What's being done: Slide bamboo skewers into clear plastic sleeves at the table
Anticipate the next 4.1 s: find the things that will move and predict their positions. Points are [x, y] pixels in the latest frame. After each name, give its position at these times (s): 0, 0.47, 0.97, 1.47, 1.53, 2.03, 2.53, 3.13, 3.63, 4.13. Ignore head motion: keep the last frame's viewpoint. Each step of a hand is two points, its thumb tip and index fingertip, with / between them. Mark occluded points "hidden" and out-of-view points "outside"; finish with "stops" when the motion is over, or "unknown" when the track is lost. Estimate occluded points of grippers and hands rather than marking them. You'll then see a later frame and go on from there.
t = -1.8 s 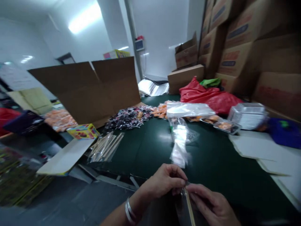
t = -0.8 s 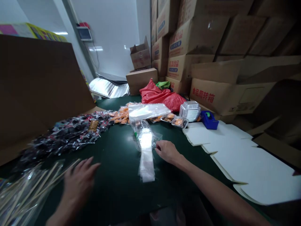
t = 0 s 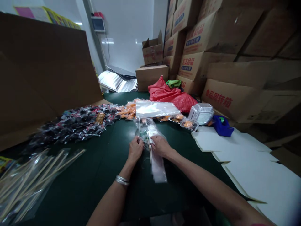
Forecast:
pair of bamboo skewers: hidden hidden [163, 161] [167, 166] [166, 167] [162, 168] [162, 151] [132, 147] [156, 197] [192, 154]
stack of clear plastic sleeves: [156, 157] [152, 147] [155, 142] [161, 140] [160, 141] [160, 140] [160, 143] [155, 154] [158, 152] [158, 152]
clear skewer bag with green label: [145, 134] [147, 135] [146, 135] [152, 134] [150, 135] [149, 133] [149, 131] [148, 135] stops
left hand: [141, 140]/[142, 143] [142, 141]/[143, 142] [143, 143]/[145, 142] [164, 160]/[165, 159] [164, 161]/[164, 161] [162, 161]/[160, 162] [155, 147]/[160, 145] [138, 146]/[140, 146] [157, 194]/[167, 191] [146, 172]/[147, 161]
right hand: [150, 144]/[150, 141] [148, 165]/[154, 147] [161, 153]/[156, 146] [163, 148]/[159, 149] [164, 148]/[160, 149] [166, 150]/[161, 149] [164, 153]/[159, 150] [153, 159]/[151, 149] [168, 167]/[159, 172] [196, 156]/[194, 159]

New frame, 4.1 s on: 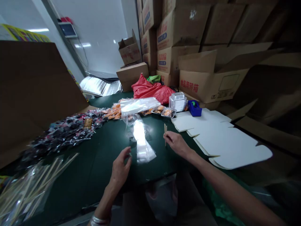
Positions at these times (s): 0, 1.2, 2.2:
pair of bamboo skewers: [166, 135] [156, 149] [148, 149]
left hand: [131, 157]/[131, 149] [142, 158]/[144, 152] [141, 161]/[143, 156]
right hand: [166, 135]/[165, 138] [160, 151]/[154, 152] [155, 150]/[148, 147]

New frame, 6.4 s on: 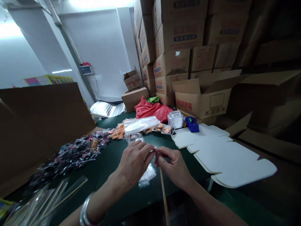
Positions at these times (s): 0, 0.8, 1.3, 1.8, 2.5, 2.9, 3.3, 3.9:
pair of bamboo skewers: [164, 195] [173, 198] [157, 204] [156, 214] [76, 207] [61, 197] [55, 201] [46, 208]
single clear plastic sleeve: [164, 192] [170, 195] [154, 203] [154, 213] [78, 204] [64, 195] [57, 200] [47, 210]
stack of clear plastic sleeves: [146, 173] [146, 173] [146, 173] [146, 173] [146, 173] [146, 173] [146, 173] [138, 160]
clear skewer bag with green label: [135, 139] [135, 139] [135, 139] [135, 139] [135, 139] [135, 139] [135, 139] [131, 148]
right hand: [159, 156]/[152, 158] [162, 159]/[162, 163] [154, 168]/[155, 171] [154, 177]/[155, 176] unknown

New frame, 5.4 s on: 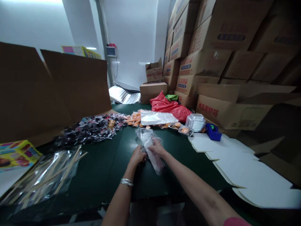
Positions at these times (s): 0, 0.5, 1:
stack of clear plastic sleeves: [153, 153] [149, 151] [146, 150]
clear skewer bag with green label: [146, 141] [139, 142] [138, 143]
left hand: [147, 155]/[145, 149] [140, 158]/[139, 152] [135, 158]/[130, 154]

